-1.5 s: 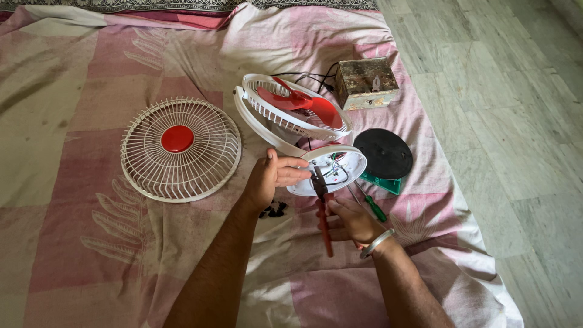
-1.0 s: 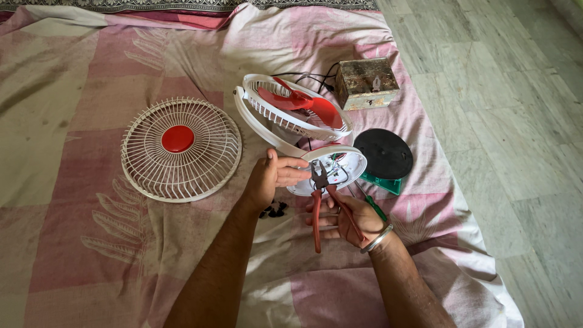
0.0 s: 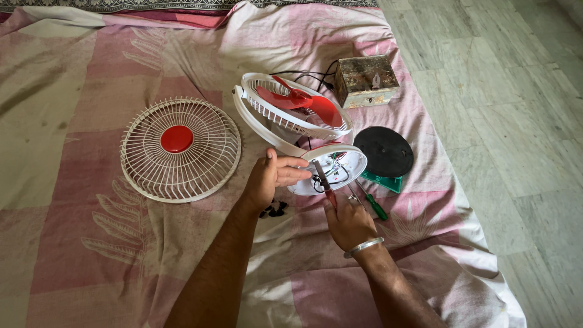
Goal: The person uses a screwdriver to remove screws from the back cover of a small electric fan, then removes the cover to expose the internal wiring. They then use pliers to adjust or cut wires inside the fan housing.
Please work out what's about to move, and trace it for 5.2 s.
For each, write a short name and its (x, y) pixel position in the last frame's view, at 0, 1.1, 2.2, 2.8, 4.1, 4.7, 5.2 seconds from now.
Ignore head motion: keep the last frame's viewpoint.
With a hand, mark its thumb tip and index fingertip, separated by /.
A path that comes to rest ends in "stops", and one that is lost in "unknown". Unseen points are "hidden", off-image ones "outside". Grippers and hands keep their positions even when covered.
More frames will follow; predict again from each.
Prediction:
right hand: (328, 206)/(337, 202) (328, 199)/(330, 210) (326, 204)/(336, 198) (335, 196)/(321, 207) (334, 193)/(316, 203) (331, 207)/(344, 203) (333, 195)/(315, 205)

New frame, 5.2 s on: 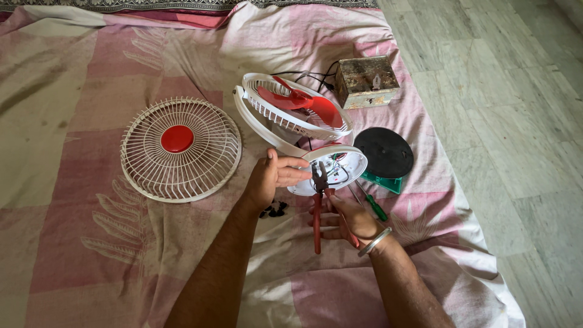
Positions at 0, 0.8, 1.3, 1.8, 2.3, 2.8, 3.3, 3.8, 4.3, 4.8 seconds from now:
right hand: (333, 194)/(315, 205) (336, 188)/(315, 198) (328, 204)/(333, 209) (334, 192)/(311, 201) (334, 190)/(317, 201) (329, 202)/(319, 212) (338, 187)/(330, 207) (332, 194)/(317, 204) (330, 200)/(315, 207) (337, 192)/(326, 206)

